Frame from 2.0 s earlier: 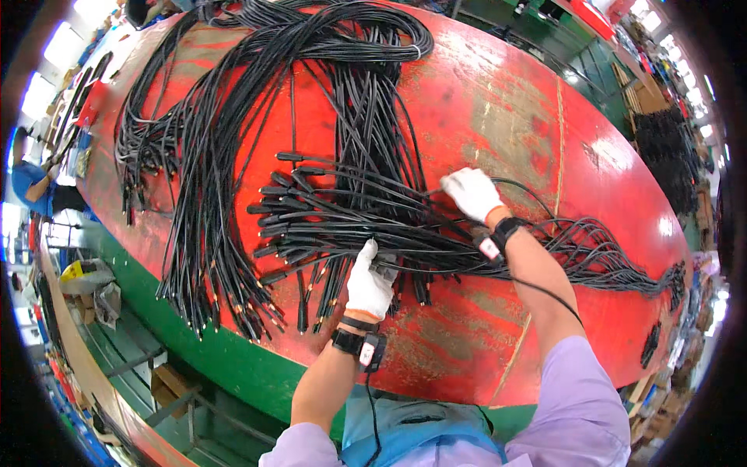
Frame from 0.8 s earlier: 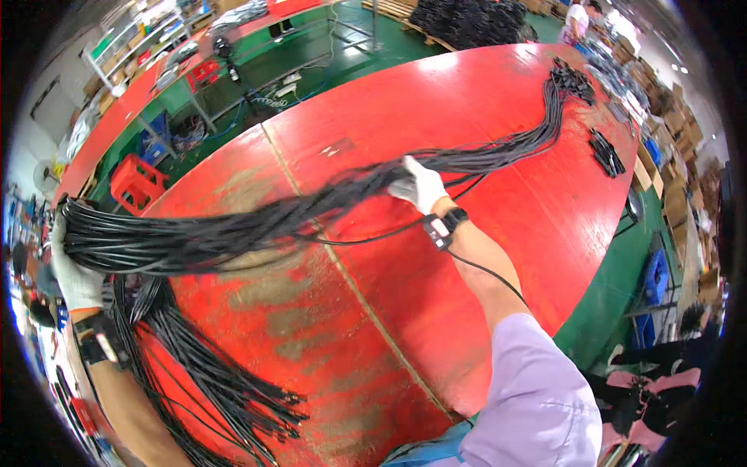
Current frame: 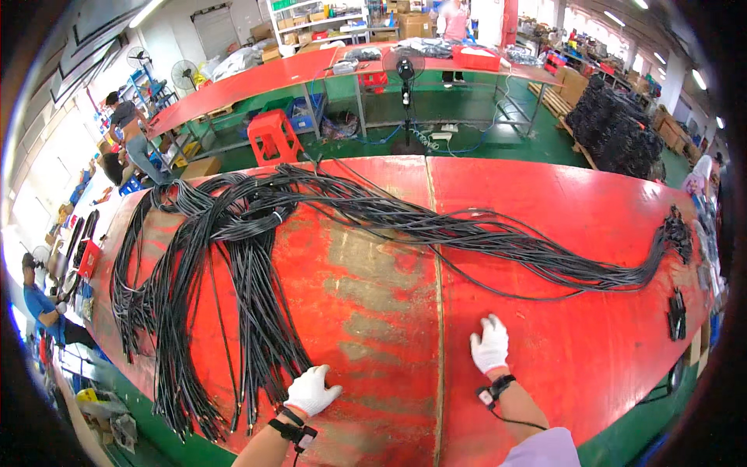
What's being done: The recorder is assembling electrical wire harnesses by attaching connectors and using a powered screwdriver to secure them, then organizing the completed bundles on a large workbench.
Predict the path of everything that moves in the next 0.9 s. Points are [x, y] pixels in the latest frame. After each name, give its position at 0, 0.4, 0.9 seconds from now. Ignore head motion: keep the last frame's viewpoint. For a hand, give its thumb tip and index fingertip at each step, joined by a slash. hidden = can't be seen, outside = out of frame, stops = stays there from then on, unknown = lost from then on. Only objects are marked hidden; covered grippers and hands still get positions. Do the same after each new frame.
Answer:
left hand: [341, 389]/[324, 368] [333, 410]/[321, 392] [336, 442]/[330, 422]
right hand: [474, 337]/[484, 321] [422, 418]/[430, 404] [413, 416]/[426, 399]

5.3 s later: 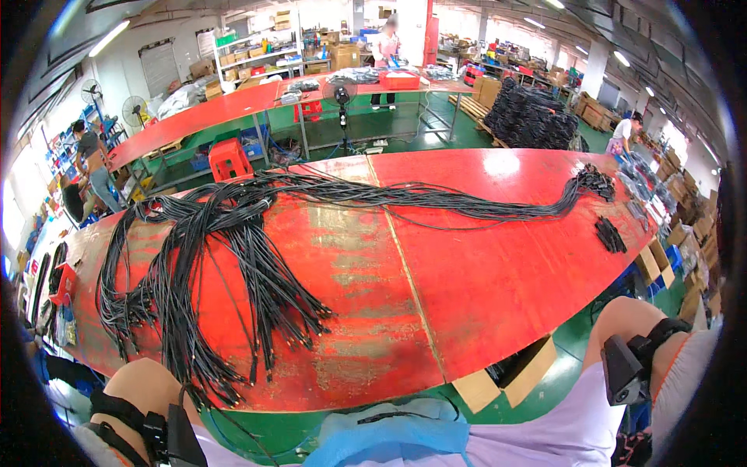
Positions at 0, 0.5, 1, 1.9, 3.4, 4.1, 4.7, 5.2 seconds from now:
black cable bundle with white tie: [263, 201] [263, 201] [263, 201] [263, 201] [263, 201] [255, 221] [305, 160] [308, 280]
left hand: [115, 362]/[77, 311] [203, 339]/[163, 283] [281, 371]/[245, 323] [238, 363]/[228, 352] [220, 261]/[192, 245] [223, 189]/[231, 195] [354, 127]/[383, 151] [272, 321]/[284, 324]

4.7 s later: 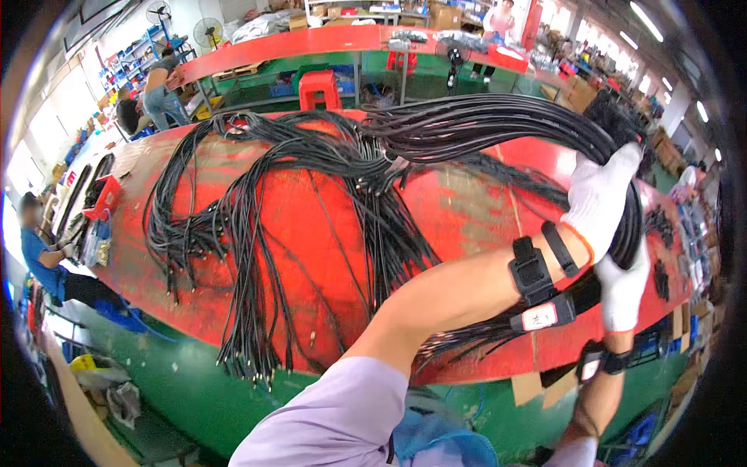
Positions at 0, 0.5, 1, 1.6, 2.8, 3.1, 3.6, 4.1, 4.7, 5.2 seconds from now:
black cable bundle with white tie: [479, 123] [426, 243] [448, 271] [472, 256] [568, 342] [598, 349] [589, 345] [602, 335] [633, 293] [631, 286]
left hand: [634, 151]/[629, 173] [398, 284]/[415, 291] [393, 211]/[419, 212] [338, 122]/[370, 120] [554, 226]/[551, 235] [552, 310]/[530, 295] [568, 330]/[545, 332] [577, 334]/[566, 334] [622, 298]/[623, 289] [630, 291]/[627, 288]
right hand: [600, 248]/[618, 214] [665, 290]/[673, 253] unknown

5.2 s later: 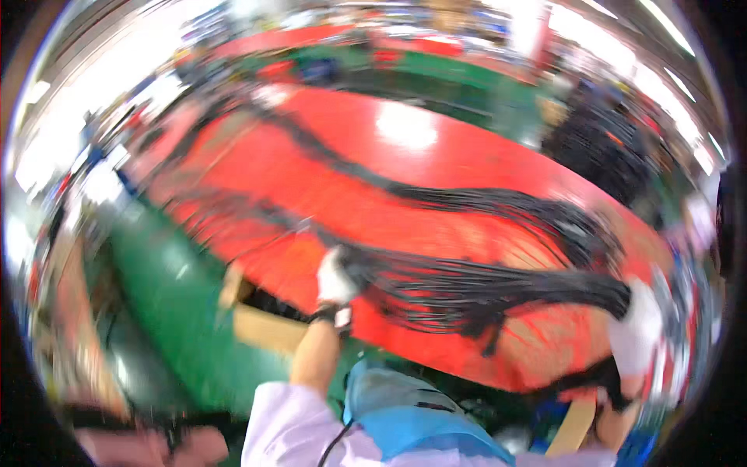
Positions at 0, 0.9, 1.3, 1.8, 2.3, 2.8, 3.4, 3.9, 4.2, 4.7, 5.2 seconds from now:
black cable bundle with white tie: [333, 243] [408, 186] [412, 200] [477, 215] [457, 187] [380, 185] [412, 182] [447, 175] [477, 171] [485, 189] [497, 188]
left hand: [346, 258]/[345, 253] [349, 204]/[373, 205] [326, 182]/[338, 188] [370, 188]/[390, 195] [361, 155]/[373, 165] [393, 178]/[404, 194] [453, 204]/[463, 216] [503, 240]/[496, 255] [503, 239]/[499, 248] [494, 253]/[490, 254] [501, 257]/[469, 260]
right hand: [619, 310]/[629, 283] [599, 289]/[605, 277] [515, 333]/[535, 316] [524, 359]/[537, 352] [554, 338]/[557, 328] [470, 286]/[493, 251] [491, 248]/[502, 234] [531, 279]/[540, 273] [546, 323]/[559, 318] [526, 281]/[526, 280] [559, 338]/[565, 338]

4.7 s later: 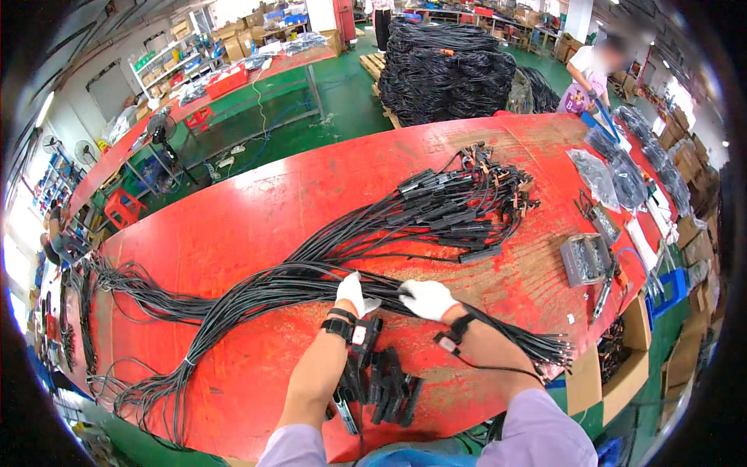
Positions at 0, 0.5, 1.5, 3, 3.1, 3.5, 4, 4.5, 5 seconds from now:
black cable bundle with white tie: [230, 306] [230, 309] [242, 346] [129, 447] [129, 447] [139, 432] [110, 430] [104, 425] [75, 404]
left hand: [350, 274]/[351, 273] [358, 275]/[333, 296] [457, 280]/[447, 284] [236, 465]/[238, 455] [228, 460]/[239, 453] [220, 454]/[256, 454] [179, 434]/[182, 433] [152, 423]/[152, 418] [116, 420]/[118, 416]
right hand: [391, 298]/[393, 292] [478, 313]/[488, 300] [474, 325]/[494, 312] [254, 454]/[255, 438] [252, 460]/[253, 446] [225, 446]/[226, 438] [201, 457]/[210, 452] [158, 425]/[150, 418] [160, 418]/[153, 411]

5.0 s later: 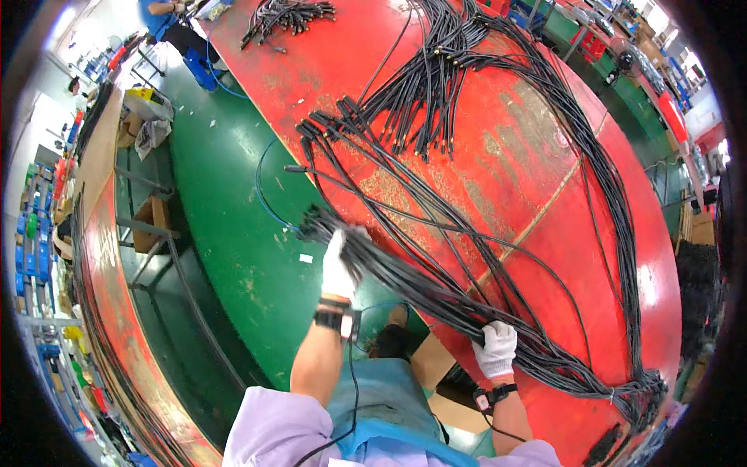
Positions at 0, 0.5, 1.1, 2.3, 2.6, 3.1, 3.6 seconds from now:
black cable bundle with white tie: [589, 385] [594, 373] [588, 309] [598, 377] stops
left hand: [331, 228]/[346, 227] [359, 184]/[326, 191] [311, 190]/[334, 196] [539, 260]/[549, 234] [475, 389]/[508, 392] [382, 400]/[410, 389] [396, 406]/[414, 388]
right hand: [474, 342]/[483, 332] [432, 242]/[449, 217] [321, 229]/[332, 237] [393, 429]/[400, 437] [421, 431]/[438, 436] [354, 457]/[371, 452] outside/[399, 461]

